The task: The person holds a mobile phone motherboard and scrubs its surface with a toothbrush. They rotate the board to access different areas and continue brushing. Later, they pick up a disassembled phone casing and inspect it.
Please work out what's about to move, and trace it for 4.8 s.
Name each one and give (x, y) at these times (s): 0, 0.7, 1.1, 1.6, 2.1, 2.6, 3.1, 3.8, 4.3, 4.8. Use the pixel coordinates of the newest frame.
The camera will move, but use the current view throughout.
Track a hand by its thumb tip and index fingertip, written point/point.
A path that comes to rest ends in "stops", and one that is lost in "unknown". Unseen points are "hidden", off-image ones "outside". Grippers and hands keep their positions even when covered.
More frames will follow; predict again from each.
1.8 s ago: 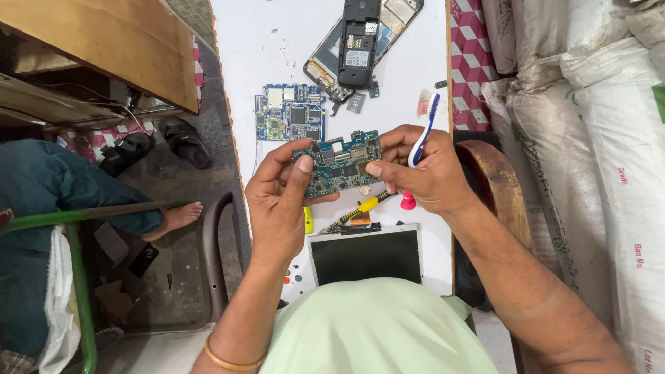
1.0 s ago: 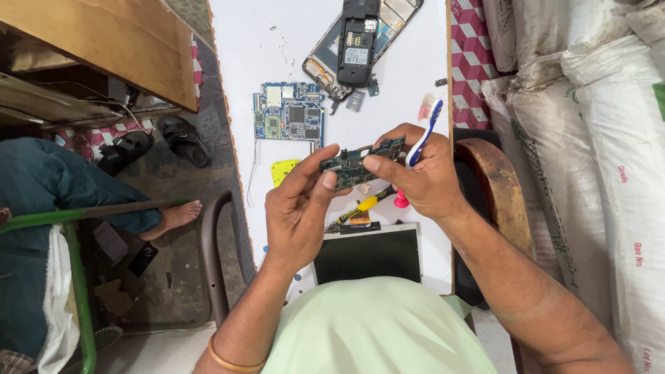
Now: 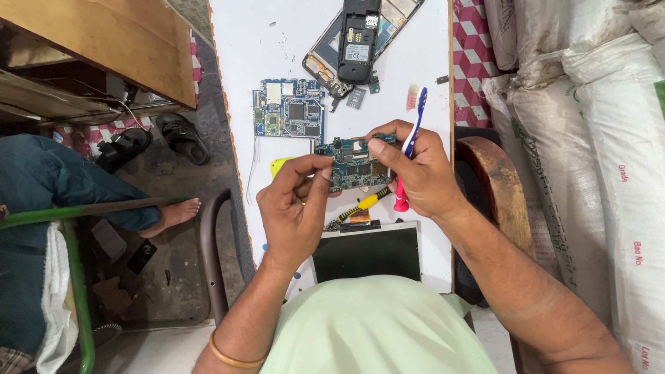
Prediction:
teal phone motherboard: (355, 163) (361, 165) (331, 146) (333, 147) (322, 164) (328, 167) (339, 170) (347, 155) (366, 160) (364, 160)
blue, white and pink toothbrush: (409, 149) (409, 148) (408, 149) (414, 148) (404, 164) (407, 160) (412, 155) (424, 152) (413, 154) (414, 151)
left hand: (326, 172)/(327, 161) (332, 177)/(331, 166) (297, 161)/(287, 138) (301, 161)/(286, 131) (321, 162)/(298, 138) (325, 165)/(308, 144) (338, 171)/(322, 143) (311, 158)/(322, 154) (333, 173)/(337, 161) (329, 168)/(340, 158)
right hand: (376, 144)/(368, 146) (374, 161)/(376, 151) (382, 143)/(367, 146) (377, 152)/(372, 148) (367, 172)/(359, 166) (374, 160)/(364, 158) (375, 155)/(371, 156) (387, 145)/(382, 143) (365, 161)/(378, 158) (365, 163)/(378, 164)

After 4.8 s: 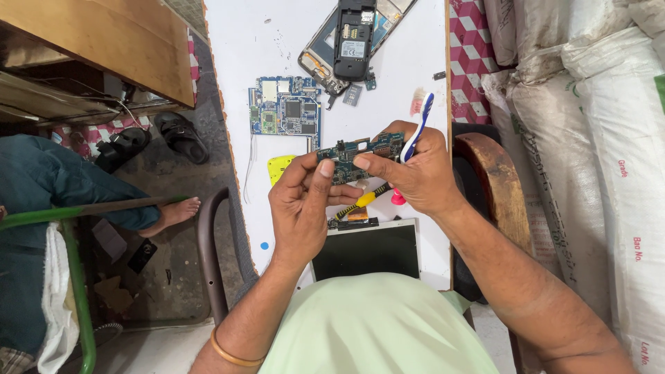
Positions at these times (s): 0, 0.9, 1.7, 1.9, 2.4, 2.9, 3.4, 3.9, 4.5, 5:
teal phone motherboard: (359, 158) (328, 144) (336, 152) (332, 151) (325, 143) (329, 145) (348, 134) (343, 143) stops
blue, white and pink toothbrush: (409, 149) (408, 144) (410, 147) (407, 149) (408, 148) (410, 145) (425, 132) (420, 139) stops
left hand: (324, 167)/(335, 157) (285, 154)/(296, 132) (292, 159)/(303, 135) (289, 158)/(299, 135) (283, 155)/(294, 136) (287, 157)/(298, 138) (315, 165)/(321, 151) (308, 159)/(317, 157) (309, 160)/(317, 153) (308, 158)/(316, 151)
right hand: (360, 161)/(374, 162) (376, 141)/(363, 137) (367, 167)/(378, 164) (362, 174)/(373, 162) (366, 165)/(363, 144) (366, 163)/(367, 144) (388, 128)/(383, 116) (379, 144)/(377, 131) (389, 133)/(380, 130) (388, 133)/(380, 133)

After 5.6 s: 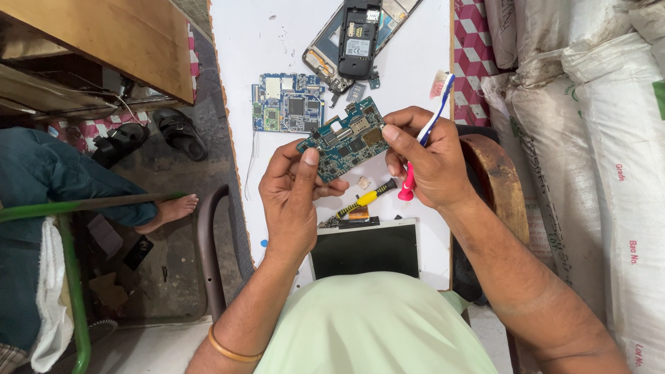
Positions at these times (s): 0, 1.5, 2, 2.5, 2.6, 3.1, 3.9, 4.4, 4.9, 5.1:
right hand: (392, 132)/(384, 131) (386, 139)/(378, 138) (388, 138)/(379, 137) (388, 138)/(378, 135) (388, 138)/(378, 135) (387, 138)/(378, 135) (387, 137)/(378, 135) (386, 136)/(378, 134) (387, 137)/(378, 135) (380, 143)/(376, 142)

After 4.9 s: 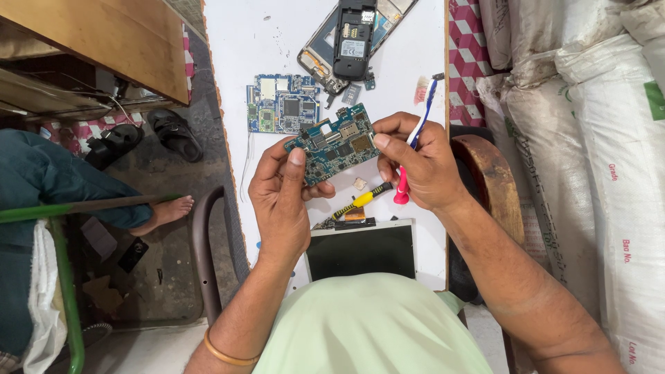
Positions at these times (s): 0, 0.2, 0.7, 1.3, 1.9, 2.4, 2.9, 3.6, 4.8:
teal phone motherboard: (332, 145) (331, 148) (335, 160) (322, 154) (355, 160) (348, 163) (323, 141) (314, 135) (292, 129)
blue, white and pink toothbrush: (410, 141) (410, 144) (409, 152) (400, 155) (409, 146) (406, 150) (403, 148) (383, 148) (368, 149)
left hand: (298, 156)/(305, 145) (296, 155)/(304, 143) (300, 160)/(308, 139) (287, 151)/(293, 134) (322, 167)/(329, 143) (319, 164)/(302, 129) (302, 157)/(299, 146) (299, 157)/(295, 145) (285, 156)/(269, 148)
right hand: (382, 139)/(373, 137) (374, 145)/(370, 144) (363, 178)/(380, 172) (363, 176)/(359, 165) (366, 160)/(370, 150) (362, 170)/(357, 143) (375, 144)/(361, 136) (387, 130)/(363, 115) (355, 152)/(347, 121)

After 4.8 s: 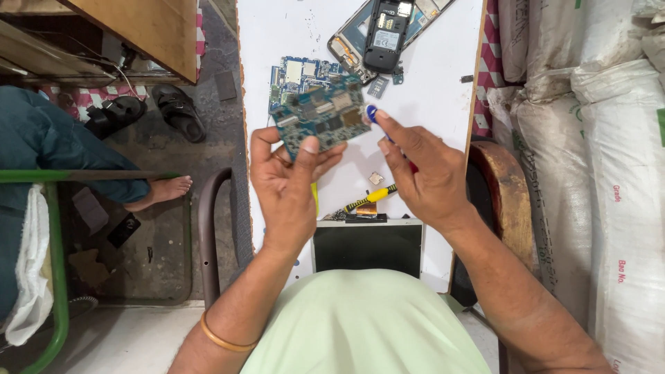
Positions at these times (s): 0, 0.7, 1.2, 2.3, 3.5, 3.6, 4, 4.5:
teal phone motherboard: (321, 114) (344, 127) (349, 130) (358, 139) (352, 142) (349, 142) (347, 141) (342, 145)
blue, white and pink toothbrush: (396, 143) (390, 154) (390, 156) (371, 183) (420, 155) (415, 160) (410, 167) (404, 175)
left hand: (311, 142)/(293, 133) (328, 150)/(316, 136) (334, 159)/(320, 156) (344, 165)/(333, 162) (332, 149)/(321, 112) (330, 148)/(309, 105) (340, 150)/(312, 101) (345, 151)/(315, 105)
right hand: (380, 145)/(379, 112) (381, 158)/(377, 124) (385, 159)/(378, 125) (370, 184)/(359, 155) (395, 156)/(392, 150) (387, 171)/(389, 163) (377, 178)/(388, 174) (372, 184)/(378, 173)

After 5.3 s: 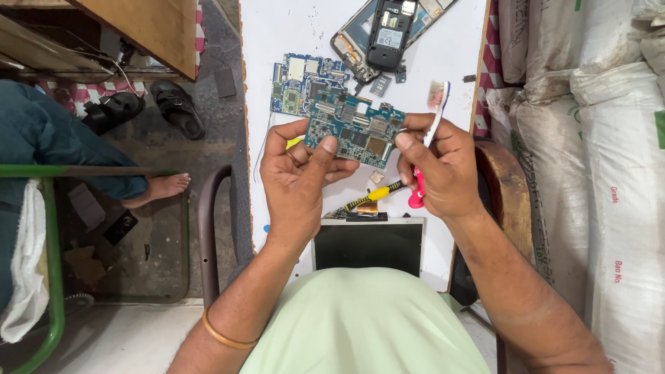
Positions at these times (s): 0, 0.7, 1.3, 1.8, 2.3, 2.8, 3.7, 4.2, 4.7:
teal phone motherboard: (353, 130) (359, 131) (344, 126) (351, 127) (360, 132) (353, 127) (363, 132) (366, 136) (355, 127)
blue, white and pink toothbrush: (427, 143) (432, 142) (425, 149) (428, 152) (429, 155) (429, 152) (440, 140) (448, 142) (436, 142)
left hand: (329, 142)/(315, 125) (335, 148)/(317, 140) (321, 139)/(311, 132) (327, 139)/(321, 131) (335, 143)/(333, 133) (329, 139)/(324, 129) (345, 156)/(323, 158) (350, 160)/(328, 160) (338, 154)/(318, 157)
right hand: (406, 140)/(400, 126) (396, 151)/(401, 137) (397, 152)/(389, 135) (394, 155)/(391, 146) (394, 166)/(396, 158) (397, 155)/(394, 147) (414, 137)/(410, 129) (416, 144)/(419, 139) (410, 139)/(402, 135)

